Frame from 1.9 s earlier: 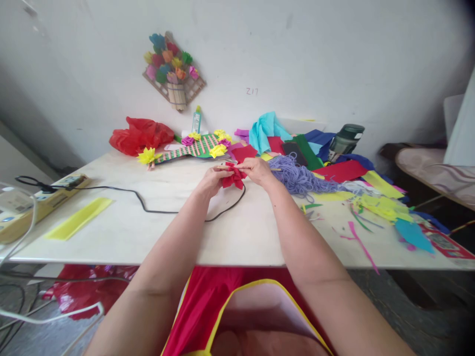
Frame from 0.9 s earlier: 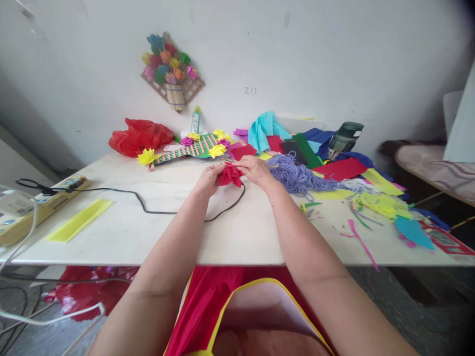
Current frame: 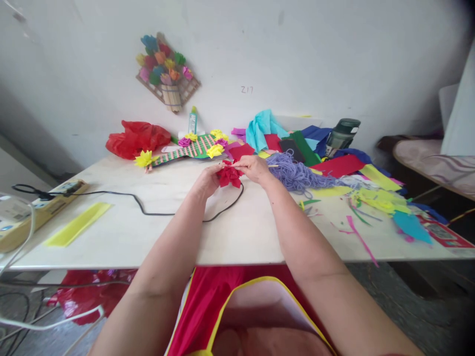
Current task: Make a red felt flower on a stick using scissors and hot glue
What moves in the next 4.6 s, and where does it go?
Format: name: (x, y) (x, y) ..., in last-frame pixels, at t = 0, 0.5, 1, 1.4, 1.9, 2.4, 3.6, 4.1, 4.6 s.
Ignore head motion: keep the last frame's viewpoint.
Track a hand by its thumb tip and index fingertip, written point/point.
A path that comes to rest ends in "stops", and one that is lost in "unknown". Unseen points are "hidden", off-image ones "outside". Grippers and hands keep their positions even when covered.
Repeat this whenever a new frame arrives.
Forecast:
red felt flower: (229, 176) (228, 177) (226, 177) (226, 174) (224, 173) (222, 172) (222, 172) (221, 171) (213, 167)
left hand: (226, 166)/(225, 167) (229, 171)/(227, 168) (226, 171)/(224, 168) (226, 170)/(220, 165) (224, 170)/(219, 165) (221, 169)/(216, 165) (221, 170)/(219, 165) (221, 170)/(219, 165) (212, 165)/(208, 161)
right hand: (235, 167)/(229, 167) (234, 166)/(229, 168) (232, 167)/(227, 169) (232, 166)/(228, 163) (233, 166)/(232, 167) (237, 166)/(235, 167) (240, 167)/(239, 170) (240, 167)/(239, 170) (246, 165)/(246, 168)

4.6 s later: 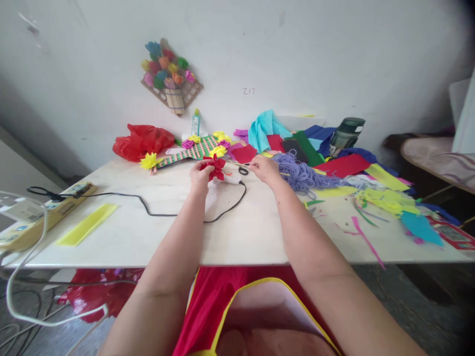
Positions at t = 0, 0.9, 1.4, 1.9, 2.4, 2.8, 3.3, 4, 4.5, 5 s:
red felt flower: (216, 168) (212, 165) (207, 165) (216, 171) stops
thin wooden stick: (249, 165) (280, 193) hidden hidden hidden hidden hidden hidden hidden hidden
white hot glue gun: (229, 179) (226, 176) (221, 179) (241, 161) (236, 165) (235, 166) (235, 166) (235, 165) (235, 165) (241, 160)
right hand: (249, 166)/(249, 169) (232, 176)/(232, 170) (230, 183)/(228, 172) (239, 170)/(242, 169) (232, 174)/(239, 175) (234, 176)/(237, 174) (233, 176)/(236, 172) stops

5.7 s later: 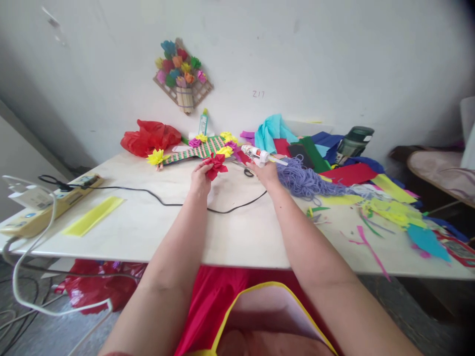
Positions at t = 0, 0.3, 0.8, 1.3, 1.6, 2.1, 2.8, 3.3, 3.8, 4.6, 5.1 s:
red felt flower: (215, 166) (205, 160) (221, 164) (226, 168) (226, 171) (227, 172) (228, 173) stops
thin wooden stick: hidden hidden hidden (265, 171) (254, 163) (252, 166) stops
white hot glue gun: (256, 155) (239, 165) (232, 178) (241, 181) stops
left hand: (214, 164)/(209, 161) (203, 159)/(197, 155) (221, 163)/(215, 158) (228, 168)/(222, 161) (228, 170)/(223, 163) (226, 172)/(222, 166) (227, 173)/(224, 165) (229, 174)/(226, 167) stops
right hand: (245, 163)/(250, 163) (244, 176)/(241, 164) (232, 180)/(232, 175) (264, 182)/(262, 179) (256, 164)/(252, 165) (248, 166)/(247, 167) (247, 167)/(247, 169) (246, 168)/(246, 170) stops

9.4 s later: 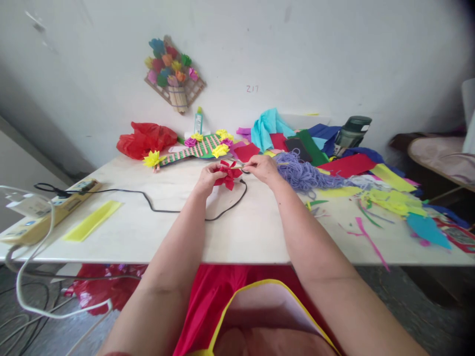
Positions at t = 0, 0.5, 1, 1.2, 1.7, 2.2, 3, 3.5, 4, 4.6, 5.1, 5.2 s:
thin wooden stick: (249, 165) (250, 164) (251, 164) (251, 164) (252, 163) (252, 163) (252, 163) (251, 159) (241, 153) (241, 155) stops
left hand: (228, 174)/(225, 170) (227, 174)/(225, 169) (227, 174)/(225, 169) (227, 174)/(226, 168) (227, 173)/(225, 167) (226, 174)/(225, 168) (227, 174)/(225, 169) (222, 169)/(218, 165) (222, 168)/(218, 164) (225, 165)/(222, 166) stops
right hand: (244, 168)/(244, 168) (246, 167)/(245, 168) (246, 166)/(246, 167) (246, 166)/(246, 169) (245, 166)/(245, 169) (246, 166)/(247, 168) (246, 165)/(246, 169) (248, 160)/(249, 162) (236, 160)/(240, 167) (237, 166)/(242, 168) stops

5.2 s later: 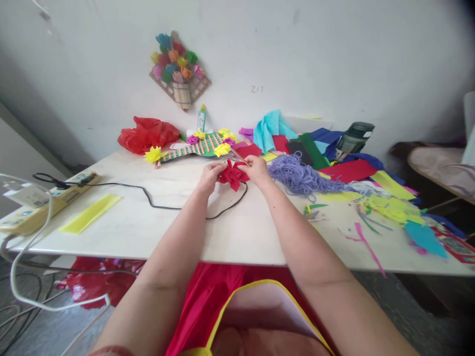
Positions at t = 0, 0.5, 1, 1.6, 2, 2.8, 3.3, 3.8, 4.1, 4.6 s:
thin wooden stick: (240, 156) (239, 156) (252, 163) (253, 165) (245, 162) stops
right hand: (237, 167)/(241, 167) (237, 167)/(240, 167) (254, 167)/(255, 171) (257, 168)/(256, 168) (244, 162)/(237, 162) (240, 168)/(234, 167) stops

